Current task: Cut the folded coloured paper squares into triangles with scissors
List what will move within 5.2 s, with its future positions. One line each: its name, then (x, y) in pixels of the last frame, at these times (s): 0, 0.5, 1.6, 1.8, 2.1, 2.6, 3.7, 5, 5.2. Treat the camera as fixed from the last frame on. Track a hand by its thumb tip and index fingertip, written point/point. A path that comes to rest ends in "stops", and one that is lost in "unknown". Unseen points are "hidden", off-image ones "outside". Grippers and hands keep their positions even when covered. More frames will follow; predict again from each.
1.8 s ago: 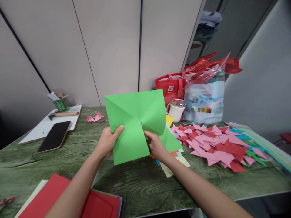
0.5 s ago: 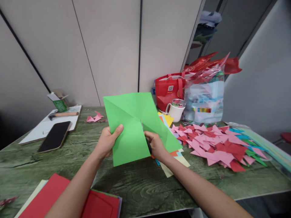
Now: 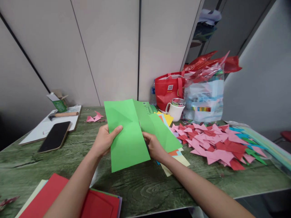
left hand: (123, 127)/(123, 126) (124, 128)/(125, 128) (125, 129)/(125, 128) (125, 128)/(125, 128) (124, 129)/(125, 128) (125, 130)/(125, 129) (126, 130)/(126, 129) (128, 132)/(127, 131) (128, 132)/(127, 132)

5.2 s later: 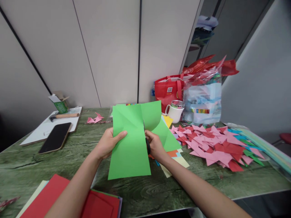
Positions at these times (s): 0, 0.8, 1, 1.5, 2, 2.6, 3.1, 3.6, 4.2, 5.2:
green paper sheet: (130, 138) (131, 138) (131, 138) (131, 141) (131, 141) (131, 141) (131, 141) (131, 141) (131, 142) (132, 145)
left hand: (128, 133)/(128, 133) (129, 133)/(128, 132) (129, 134)/(128, 133) (130, 136)/(131, 136) (130, 135)/(130, 135) (130, 135)/(130, 135) (130, 136)/(130, 135) (130, 136)/(131, 135) (131, 136)/(130, 135) (131, 138)/(132, 138)
right hand: (138, 143)/(139, 139) (138, 142)/(141, 140) (139, 141)/(142, 140) (139, 141)/(141, 135) (139, 142)/(142, 136) (139, 141)/(142, 137) (139, 141)/(142, 138) (139, 140)/(142, 137) (140, 139)/(143, 137) (141, 138)/(144, 136)

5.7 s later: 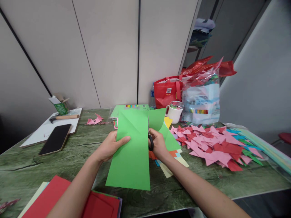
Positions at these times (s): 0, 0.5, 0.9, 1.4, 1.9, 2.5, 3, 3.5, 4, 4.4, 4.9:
green paper sheet: (132, 146) (133, 149) (134, 150) (135, 152) (137, 153) (137, 151) (129, 138) (126, 137) (143, 143) (155, 152) (153, 153)
green paper half-sheet: hidden hidden hidden hidden hidden (163, 121) (167, 131) (156, 140) (169, 163) (172, 172) (169, 173)
black-handled scissors: (150, 136) (151, 134) (151, 134) (152, 133) (152, 133) (154, 130) (151, 131) (174, 123) (154, 130) (158, 138) (158, 136)
creased pink paper sheet: hidden (121, 124) (121, 124) (121, 124) (121, 124) (121, 124) (121, 124) (121, 124) (121, 124) (129, 133) (129, 133)
left hand: (131, 139)/(132, 139) (133, 140)/(134, 139) (133, 141)/(134, 140) (134, 141)/(136, 140) (134, 142)/(136, 141) (133, 140)/(134, 140) (123, 128)/(123, 128) (122, 129)/(123, 129) (132, 132)/(134, 132) (134, 151)/(130, 129) (129, 149)/(127, 130)
right hand: (142, 138)/(144, 137) (144, 137)/(145, 134) (143, 137)/(145, 133) (143, 136)/(143, 131) (144, 135)/(145, 133) (148, 130)/(149, 131) (141, 138)/(144, 129) (163, 122)/(165, 118) (150, 136)/(149, 128) (161, 144)/(159, 135) (160, 145)/(158, 137)

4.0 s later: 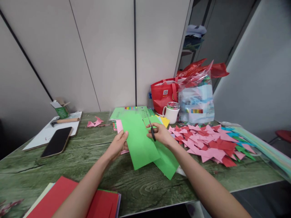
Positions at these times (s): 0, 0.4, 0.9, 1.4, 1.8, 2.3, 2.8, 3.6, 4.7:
green paper sheet: (139, 140) (153, 151) (151, 152) (149, 152) (153, 148) (163, 133) stops
green paper half-sheet: (166, 161) (170, 170) (168, 171) (166, 169) (169, 164) (177, 152) stops
black-handled scissors: (152, 130) (157, 138) (156, 137) (156, 136) (158, 134) (152, 130) (144, 138) (153, 129) (164, 122)
creased pink paper sheet: (120, 128) (127, 133) (127, 133) (127, 133) (128, 133) (129, 133) (128, 131) (136, 124) (133, 125)
left hand: (130, 132)/(133, 132) (133, 151)/(129, 130) (128, 150)/(126, 131) (126, 147)/(124, 131) (124, 146)/(124, 133) (124, 146)/(124, 132) (126, 135)/(123, 127) (124, 133)/(123, 119) (117, 128)/(119, 129)
right hand: (147, 136)/(147, 128) (159, 143)/(157, 135) (158, 145)/(156, 138) (157, 148)/(156, 137) (161, 138)/(158, 135) (145, 129)/(147, 129) (137, 140)/(140, 137) (147, 129)/(145, 125) (154, 122)/(159, 120)

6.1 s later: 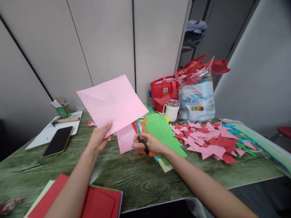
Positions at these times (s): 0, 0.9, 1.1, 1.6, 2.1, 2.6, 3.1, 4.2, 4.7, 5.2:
creased pink paper sheet: (112, 105) (123, 105) (123, 105) (123, 104) (123, 105) (123, 105) (123, 105) (124, 105) (124, 106) (128, 108)
left hand: (114, 124)/(114, 123) (119, 127)/(120, 133) (119, 126)/(120, 132) (119, 126)/(119, 133) (119, 126)/(119, 134) (119, 126)/(120, 132) (120, 128)/(121, 132) (120, 129)/(121, 133) (120, 128)/(121, 134) (122, 130)/(121, 138)

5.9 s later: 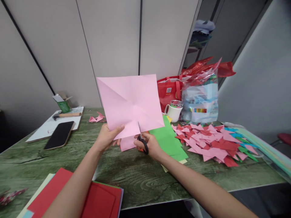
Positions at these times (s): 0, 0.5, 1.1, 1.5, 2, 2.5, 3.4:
creased pink paper sheet: (132, 105) (132, 105) (135, 106) (136, 107) (136, 107) (135, 107) (124, 112)
left hand: (125, 127)/(123, 136) (125, 127)/(123, 135) (126, 129)/(124, 136) (127, 130)/(126, 136) (127, 130)/(127, 135) (127, 130)/(125, 137) (117, 122)/(114, 118)
right hand: (134, 142)/(135, 139) (134, 142)/(136, 139) (134, 143)/(137, 142) (134, 143)/(136, 140) (134, 141)/(138, 144) (134, 140)/(139, 147) (138, 149)/(138, 147)

